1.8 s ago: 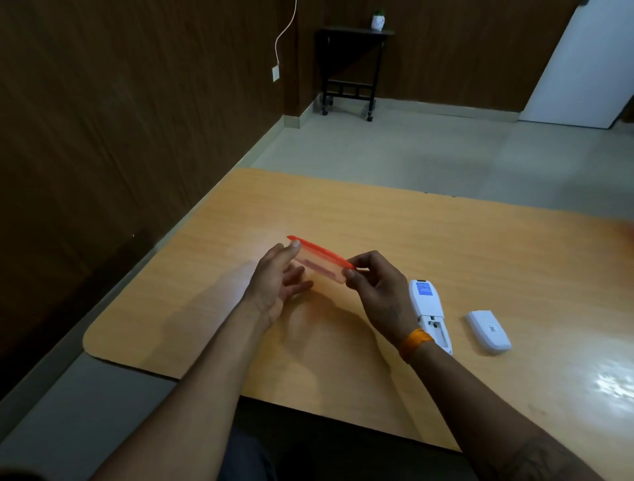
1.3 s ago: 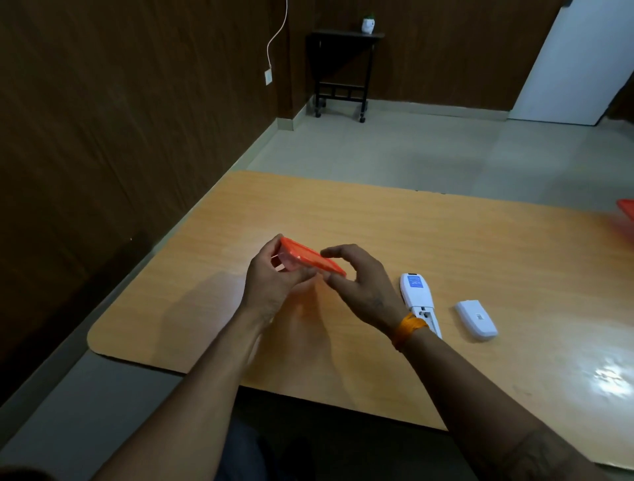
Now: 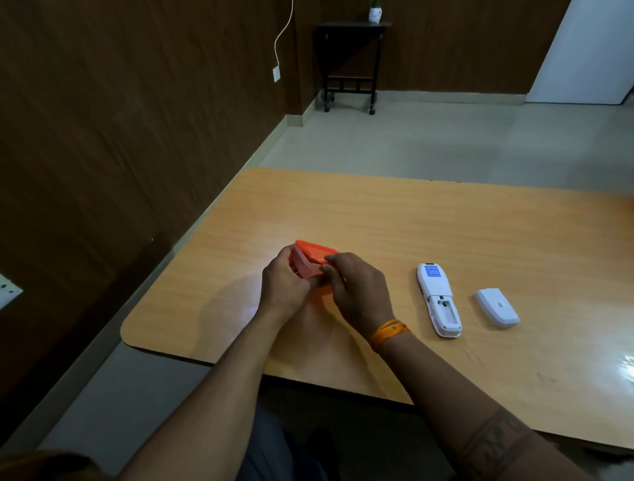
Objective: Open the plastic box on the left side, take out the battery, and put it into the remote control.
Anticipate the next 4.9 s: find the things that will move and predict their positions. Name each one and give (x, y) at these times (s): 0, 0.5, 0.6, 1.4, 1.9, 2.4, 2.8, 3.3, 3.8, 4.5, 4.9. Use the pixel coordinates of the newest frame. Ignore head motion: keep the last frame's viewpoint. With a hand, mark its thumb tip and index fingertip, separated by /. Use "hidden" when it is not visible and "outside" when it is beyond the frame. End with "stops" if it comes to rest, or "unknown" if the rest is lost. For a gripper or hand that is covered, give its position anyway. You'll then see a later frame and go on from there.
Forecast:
red plastic lid: (317, 252) (350, 236) (363, 241) (355, 301) stops
small red battery: (313, 259) (313, 259) (313, 259) (313, 259) hidden hidden hidden (372, 268) (460, 310) (450, 311) (446, 311)
left hand: (327, 272)/(304, 247) (323, 282)/(298, 249) (319, 284)/(293, 251) (315, 288)/(271, 261) (315, 292)/(269, 257) (315, 291)/(266, 256) (315, 293)/(265, 261) (359, 296)/(322, 251) (455, 336)/(430, 301) (449, 318)/(428, 308) (445, 327)/(431, 303)
right hand: (328, 263)/(330, 258) (369, 227)/(364, 241) (384, 227)/(377, 244) (367, 269)/(374, 266) (314, 251)/(304, 247) (312, 259)/(309, 256) (306, 260)/(308, 257) (369, 272)/(371, 263) (456, 298)/(460, 291) (441, 306)/(441, 301) (443, 308)/(443, 295)

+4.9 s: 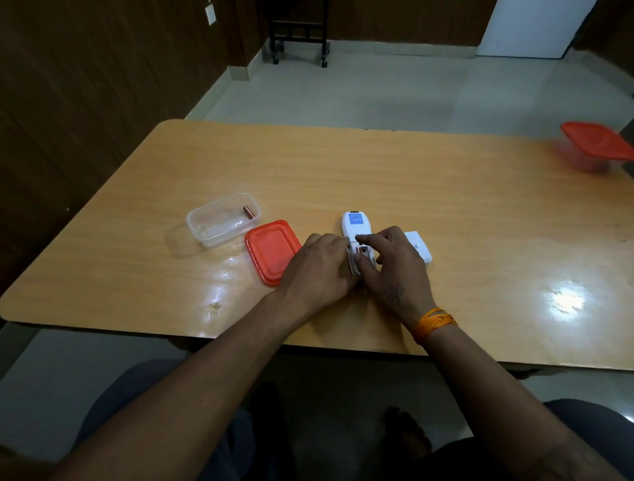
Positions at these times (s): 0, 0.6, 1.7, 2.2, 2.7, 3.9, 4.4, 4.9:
small red battery: (248, 212) (248, 212) (225, 207) (307, 233) (376, 261) (366, 257) (366, 257) hidden
white remote control: (359, 241) (341, 233) (341, 233) (341, 233) (357, 245) stops
white battery cover: (420, 247) (420, 247) (420, 247) (420, 247) (420, 247) (420, 247) (412, 244) (375, 252)
left hand: (360, 271)/(349, 250) (219, 260)/(190, 259) (221, 258)/(171, 230) (291, 266)/(267, 231) (366, 283)/(350, 244) (371, 276)/(349, 228) (362, 282)/(352, 225) (360, 274)/(350, 231)
right hand: (358, 253)/(360, 240) (270, 217)/(272, 209) (225, 208)/(227, 201) (307, 241)/(306, 228) (375, 262)/(381, 260) (371, 262)/(367, 256) (404, 243)/(413, 238) (367, 253)/(378, 230)

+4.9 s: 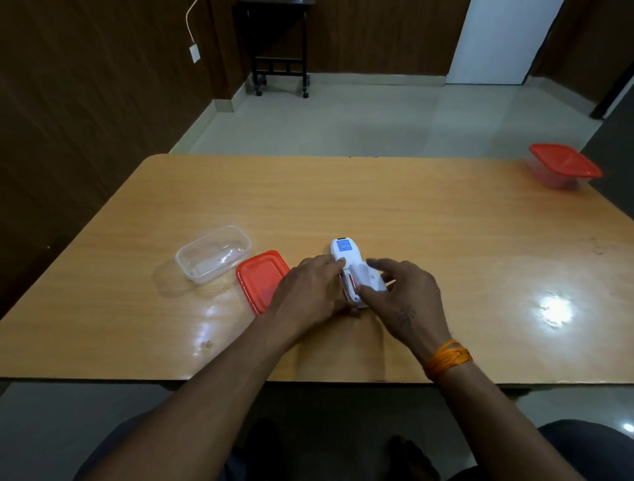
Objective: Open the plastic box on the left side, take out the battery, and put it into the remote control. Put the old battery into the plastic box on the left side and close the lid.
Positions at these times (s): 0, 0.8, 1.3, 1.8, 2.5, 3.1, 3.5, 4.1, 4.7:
red plastic lid: (263, 280) (263, 280) (263, 280) (263, 280) (263, 280) (269, 284) (262, 259) (215, 235) (215, 249)
clear plastic box: (213, 254) (213, 254) (213, 254) (213, 254) (213, 254) (213, 254) (213, 254) (213, 254) (221, 267)
white remote control: (350, 270) (349, 268) (353, 265) (376, 259) stops
white battery cover: (368, 279) (355, 283) (363, 280) hidden hidden hidden hidden hidden hidden
left hand: (354, 301)/(341, 258) (343, 303)/(345, 252) (347, 307)/(340, 249) (352, 313)/(338, 265) (336, 293)/(325, 257) (266, 292)/(250, 280) (226, 231)/(248, 260) (186, 242)/(180, 240) (179, 247)/(181, 251)
right hand: (359, 280)/(369, 257) (346, 292)/(354, 278) (353, 285)/(368, 275) (364, 276)/(391, 269) (358, 284)/(377, 277) (290, 275)/(307, 276) (279, 264)/(282, 258) (243, 223)/(253, 221) (248, 237)/(248, 240)

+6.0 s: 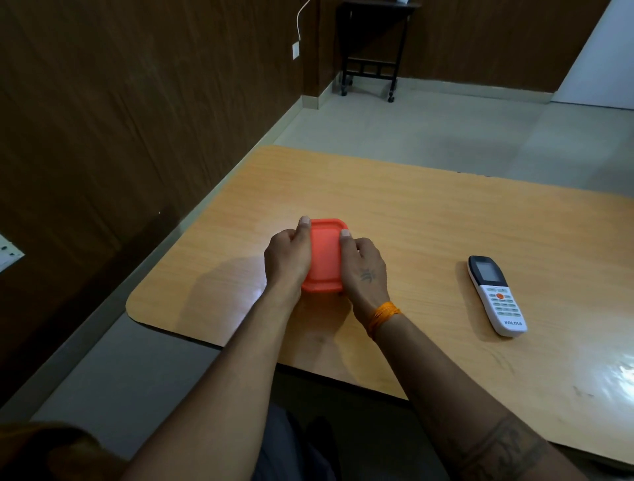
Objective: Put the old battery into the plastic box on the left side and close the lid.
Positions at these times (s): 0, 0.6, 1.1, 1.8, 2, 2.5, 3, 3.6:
red plastic lid: (324, 255) (232, 260) (175, 267) (169, 267) stops
clear plastic box: (324, 278) (233, 284) (176, 290) stops
white remote control: (497, 296) (497, 296) (497, 296) (497, 296) (497, 296) (497, 296) (495, 296) (458, 242)
left hand: (303, 213)/(308, 243) (209, 268)/(208, 264) (151, 265)/(145, 264) (178, 235)/(184, 237) (281, 238)/(289, 243) (500, 277)/(504, 288) (484, 299)/(482, 292) (444, 250)/(446, 238)
right hand: (349, 226)/(343, 250) (253, 258)/(251, 264) (187, 271)/(189, 280) (249, 229)/(243, 244) (333, 234)/(321, 249) (548, 295)/(540, 307) (515, 299)/(507, 302) (468, 245)/(465, 247)

